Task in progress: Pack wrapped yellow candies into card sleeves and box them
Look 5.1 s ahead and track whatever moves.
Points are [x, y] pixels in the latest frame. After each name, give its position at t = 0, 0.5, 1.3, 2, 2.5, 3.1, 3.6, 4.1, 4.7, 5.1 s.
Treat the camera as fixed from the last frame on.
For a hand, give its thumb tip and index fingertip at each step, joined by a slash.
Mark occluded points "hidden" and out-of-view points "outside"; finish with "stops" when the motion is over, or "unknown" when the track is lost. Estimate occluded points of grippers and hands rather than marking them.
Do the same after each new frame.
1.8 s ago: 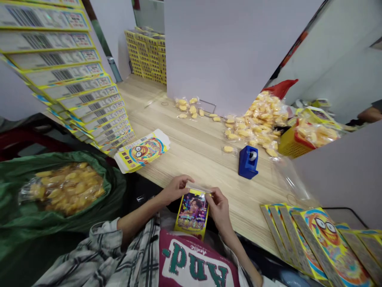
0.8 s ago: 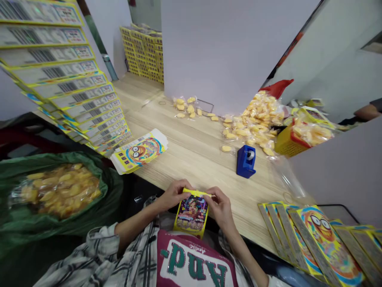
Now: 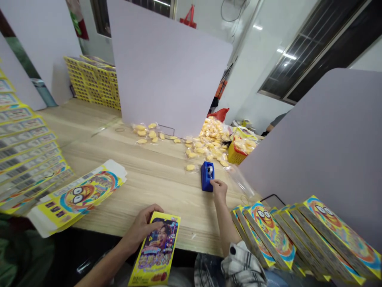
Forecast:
yellow printed candy box: [156, 250] [156, 243] [154, 255] [194, 207] [266, 216] [273, 227] stops
yellow printed candy box: [81, 196] [81, 196] [81, 196] hidden hidden [148, 199] [153, 210] [166, 211] [161, 232] [163, 245]
left hand: [165, 223]/[162, 217] [165, 220]/[163, 211] [166, 238]/[172, 222] unknown
right hand: [211, 177]/[210, 181] [212, 188]/[211, 194] [174, 227]/[165, 226] [203, 219]/[204, 213] [269, 225]/[271, 220] [162, 206]/[168, 190] [175, 202]/[178, 198] [174, 216]/[169, 207] [177, 220]/[181, 212] [181, 218]/[179, 214]

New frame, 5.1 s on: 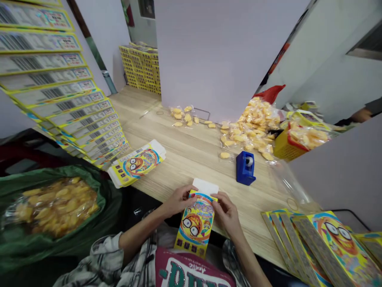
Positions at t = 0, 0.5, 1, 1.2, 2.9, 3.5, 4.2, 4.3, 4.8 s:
yellow printed candy box: [196, 220] [195, 227] [196, 228] [196, 229] [179, 207] [179, 214] [203, 196] [202, 196] [195, 197]
left hand: [196, 198]/[198, 193] [196, 202]/[197, 197] [196, 203]/[194, 202] [196, 202]/[194, 202] [197, 182]/[198, 180] [204, 198]/[204, 195] [163, 175]/[158, 153] [153, 170]/[148, 150] [152, 165]/[145, 147]
right hand: [213, 201]/[210, 196] [212, 206]/[211, 204] [212, 203]/[214, 208] [212, 203]/[214, 209] [247, 179]/[242, 184] [200, 200]/[202, 194] [207, 201]/[213, 197] [208, 201]/[212, 201] [206, 201]/[208, 195]

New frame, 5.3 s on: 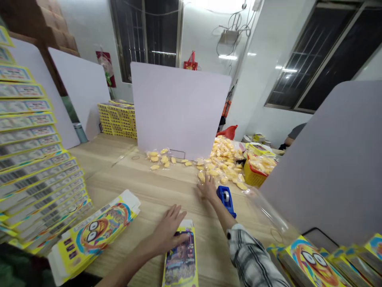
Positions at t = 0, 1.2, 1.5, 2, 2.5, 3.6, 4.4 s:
wrapped yellow candy: [202, 177] [184, 192] [184, 190] [203, 219] [204, 220] [199, 228] [181, 244]
bunch of wrapped yellow candies: [159, 159] [161, 162] [170, 178] [174, 187] [171, 191] stops
wrapped yellow candy: hidden [199, 187] [199, 187] [199, 187] [199, 187] [206, 202] [209, 215]
wrapped yellow candy: hidden hidden hidden hidden hidden [176, 213] [174, 241]
left hand: [187, 235]/[187, 213] [169, 165]/[165, 159] [180, 183]/[175, 175] [180, 199]/[181, 194] [200, 206]/[203, 200] [178, 208]/[180, 199] [173, 231]/[177, 225]
right hand: [200, 185]/[206, 175] [183, 208]/[185, 196] [185, 204]/[186, 193] [205, 204]/[206, 200] [203, 218]/[208, 214] [206, 195]/[207, 198] [181, 236]/[184, 225]

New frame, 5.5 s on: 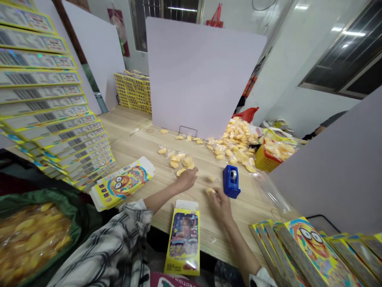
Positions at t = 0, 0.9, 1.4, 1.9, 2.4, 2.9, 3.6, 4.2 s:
yellow printed candy box: [184, 239] [184, 239] [185, 242] [185, 248] [185, 245] [186, 241] [190, 239] [187, 246]
wrapped yellow candy: [211, 191] [192, 205] hidden hidden hidden hidden hidden hidden
wrapped yellow candy: [195, 171] [183, 203] hidden hidden hidden hidden hidden hidden
wrapped yellow candy: hidden [186, 189] [186, 189] [187, 188] [193, 180] stops
left hand: [196, 176]/[198, 174] [183, 200]/[183, 201] [193, 218]/[194, 203] [196, 237]/[197, 217] [195, 236]/[197, 213] [182, 205]/[185, 206] [185, 214]/[186, 206] [183, 219]/[183, 219]
right hand: [211, 190]/[210, 189] [195, 198]/[196, 202] [198, 200]/[198, 206] [196, 188]/[191, 185] [197, 183]/[201, 173] [195, 207]/[193, 200] [201, 217]/[204, 213] [199, 221]/[203, 214]

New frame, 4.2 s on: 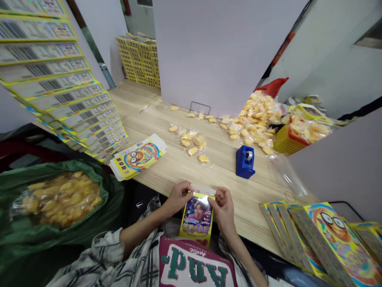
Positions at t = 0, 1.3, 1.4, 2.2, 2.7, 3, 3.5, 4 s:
yellow printed candy box: [198, 215] [199, 217] [199, 218] [199, 220] [198, 221] [199, 219] [193, 212] [191, 211]
left hand: [195, 193]/[194, 193] [200, 191]/[197, 193] [197, 192]/[196, 197] [197, 198]/[198, 199] [199, 200]/[198, 198] [205, 205]/[204, 195] [202, 197]/[201, 187] [198, 197]/[196, 189]
right hand: [210, 196]/[214, 190] [212, 193]/[215, 199] [213, 196]/[213, 202] [209, 202]/[211, 204] [210, 202]/[210, 203] [213, 200]/[213, 201] [249, 163]/[247, 167] [249, 170]/[245, 176]

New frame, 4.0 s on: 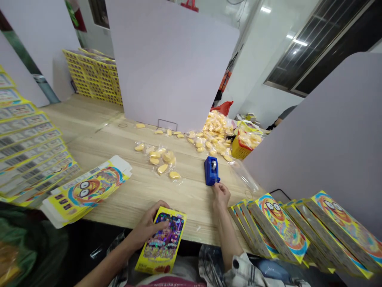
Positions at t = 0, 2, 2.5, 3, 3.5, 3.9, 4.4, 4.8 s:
yellow printed candy box: [162, 241] hidden hidden hidden [280, 216] stops
yellow printed candy box: [88, 190] hidden [96, 191] [133, 197] [155, 200] [159, 193] [170, 216] [174, 235]

